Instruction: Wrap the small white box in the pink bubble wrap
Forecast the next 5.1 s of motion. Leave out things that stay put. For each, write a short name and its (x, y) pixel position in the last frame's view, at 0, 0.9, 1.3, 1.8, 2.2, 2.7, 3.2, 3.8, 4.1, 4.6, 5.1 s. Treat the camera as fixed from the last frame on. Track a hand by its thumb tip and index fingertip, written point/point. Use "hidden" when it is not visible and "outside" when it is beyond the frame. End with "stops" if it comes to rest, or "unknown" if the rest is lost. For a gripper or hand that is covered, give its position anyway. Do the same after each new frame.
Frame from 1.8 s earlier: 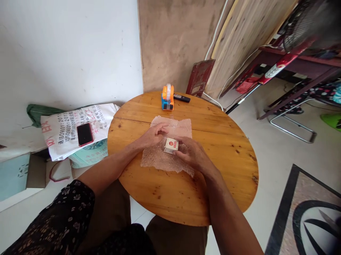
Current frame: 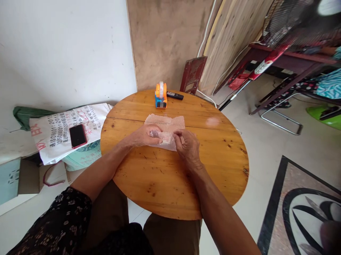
pink bubble wrap sheet: (165, 132) (170, 137) (169, 134) (166, 133) (167, 134) (165, 133) (168, 133) (170, 133) (171, 134) stops
left hand: (162, 141)/(162, 136) (164, 138)/(159, 137) (163, 137)/(159, 137) (155, 133)/(154, 133) (154, 134)/(151, 128) (153, 135)/(148, 136) (152, 134)/(151, 134) (156, 136)/(157, 136) (158, 134)/(158, 134) (157, 137)/(162, 136) (162, 142)/(165, 140)
right hand: (175, 134)/(172, 135) (179, 142)/(176, 136) (167, 143)/(165, 140) (166, 145)/(164, 140) stops

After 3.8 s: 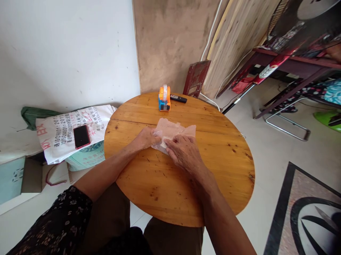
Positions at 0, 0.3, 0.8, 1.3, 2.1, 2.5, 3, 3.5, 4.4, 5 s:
left hand: (159, 139)/(160, 139) (161, 137)/(161, 137) (160, 140)/(166, 139) (166, 145)/(168, 143) (168, 147)/(168, 144) (170, 149)/(170, 144) stops
right hand: (169, 147)/(166, 143) (168, 148)/(165, 143) (170, 148)/(167, 144) (169, 149)/(167, 142) (175, 151)/(175, 138) (179, 148)/(177, 137) (186, 140)/(186, 132) (180, 143)/(181, 139) (184, 146)/(190, 139) (180, 142)/(181, 134)

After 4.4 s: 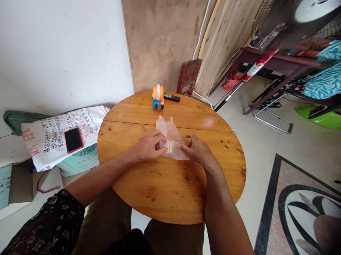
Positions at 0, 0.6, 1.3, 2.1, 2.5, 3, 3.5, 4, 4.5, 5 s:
right hand: (179, 145)/(184, 137) (175, 141)/(176, 132) (172, 144)/(170, 133) (169, 149)/(164, 133) (173, 147)/(168, 131) (174, 140)/(171, 137) (170, 136)/(163, 137) (174, 130)/(171, 127) (168, 133)/(166, 136) (172, 126)/(174, 125)

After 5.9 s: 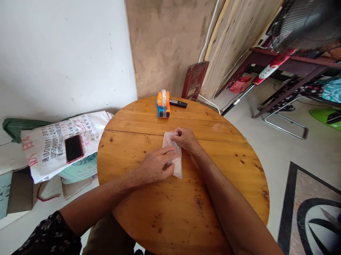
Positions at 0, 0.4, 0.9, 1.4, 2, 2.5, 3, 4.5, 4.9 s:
pink bubble wrap sheet: (173, 154) (172, 151) (173, 148) (172, 156) (173, 164) (172, 167) (173, 168) (172, 165) (173, 168)
left hand: (171, 164)/(180, 157) (171, 164)/(177, 157) (170, 162)/(175, 155) (170, 161)/(168, 142) (169, 163)/(168, 156) (173, 163)/(171, 161) (168, 164)/(171, 160) (174, 169)/(177, 158) (175, 168)/(176, 162)
right hand: (173, 137)/(175, 137) (173, 134)/(175, 133) (174, 137)/(179, 137) (177, 151)/(182, 152) (176, 165)/(177, 168) (177, 168)/(176, 171) (179, 171)/(175, 172) (183, 169)/(181, 173) (181, 172)/(178, 175)

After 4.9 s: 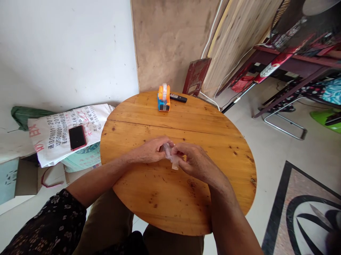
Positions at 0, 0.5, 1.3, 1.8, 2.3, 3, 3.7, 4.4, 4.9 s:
pink bubble wrap sheet: (171, 154) (171, 154) (170, 154) (168, 152) (167, 154) (165, 152) (165, 151) (166, 152) (167, 149)
left hand: (172, 154)/(174, 149) (172, 154)/(173, 150) (171, 157)/(174, 151) (171, 153)/(169, 147) (169, 154)/(167, 151) (169, 150)/(166, 151) (165, 156)/(173, 141) unknown
right hand: (178, 157)/(175, 159) (176, 156)/(173, 158) (175, 156)/(173, 158) (172, 148)/(172, 152) (172, 150)/(170, 153) (170, 147)/(169, 150) (172, 147)/(169, 148) (173, 147)/(171, 148) (175, 145)/(173, 146)

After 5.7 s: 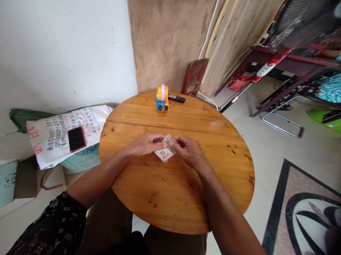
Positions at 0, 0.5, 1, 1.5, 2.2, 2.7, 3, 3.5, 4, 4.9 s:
left hand: (169, 146)/(170, 146) (168, 144)/(168, 145) (169, 150)/(171, 142) (165, 151)/(170, 142) (163, 148)/(167, 144) (165, 152)/(169, 143) (165, 152)/(169, 143) (165, 151)/(169, 143) (167, 150)/(169, 143) (169, 154)/(169, 146)
right hand: (171, 143)/(173, 147) (168, 149)/(170, 146) (168, 147)/(173, 147) (169, 145)/(171, 148) (170, 143)/(170, 149) (171, 144)/(172, 150) (171, 144)/(172, 150) (172, 143)/(173, 149) (172, 142)/(172, 148) (175, 142)/(174, 147)

